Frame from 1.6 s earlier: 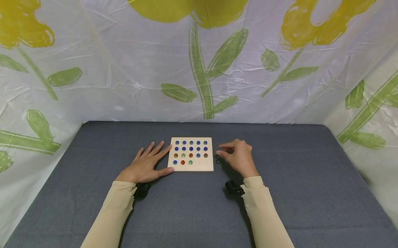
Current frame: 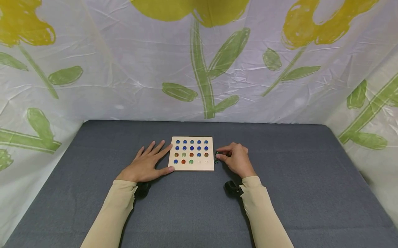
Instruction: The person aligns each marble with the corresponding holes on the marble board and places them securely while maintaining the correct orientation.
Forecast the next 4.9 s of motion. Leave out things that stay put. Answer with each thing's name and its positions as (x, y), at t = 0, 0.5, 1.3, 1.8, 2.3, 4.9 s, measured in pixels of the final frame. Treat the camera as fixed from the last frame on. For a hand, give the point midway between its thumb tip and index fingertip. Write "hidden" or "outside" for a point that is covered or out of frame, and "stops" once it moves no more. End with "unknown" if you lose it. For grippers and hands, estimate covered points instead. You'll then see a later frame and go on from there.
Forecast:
green glass marble: (216, 153) (206, 154) (199, 160) stops
right hand: (212, 154) (202, 155) (194, 162) (194, 162) (194, 162) (207, 162)

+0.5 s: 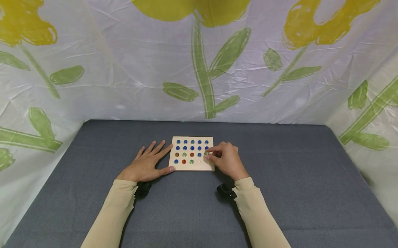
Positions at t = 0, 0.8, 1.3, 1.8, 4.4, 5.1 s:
green glass marble: (206, 154) (200, 160) stops
right hand: (202, 155) (195, 161) (195, 162) (195, 162) (207, 162) (203, 163)

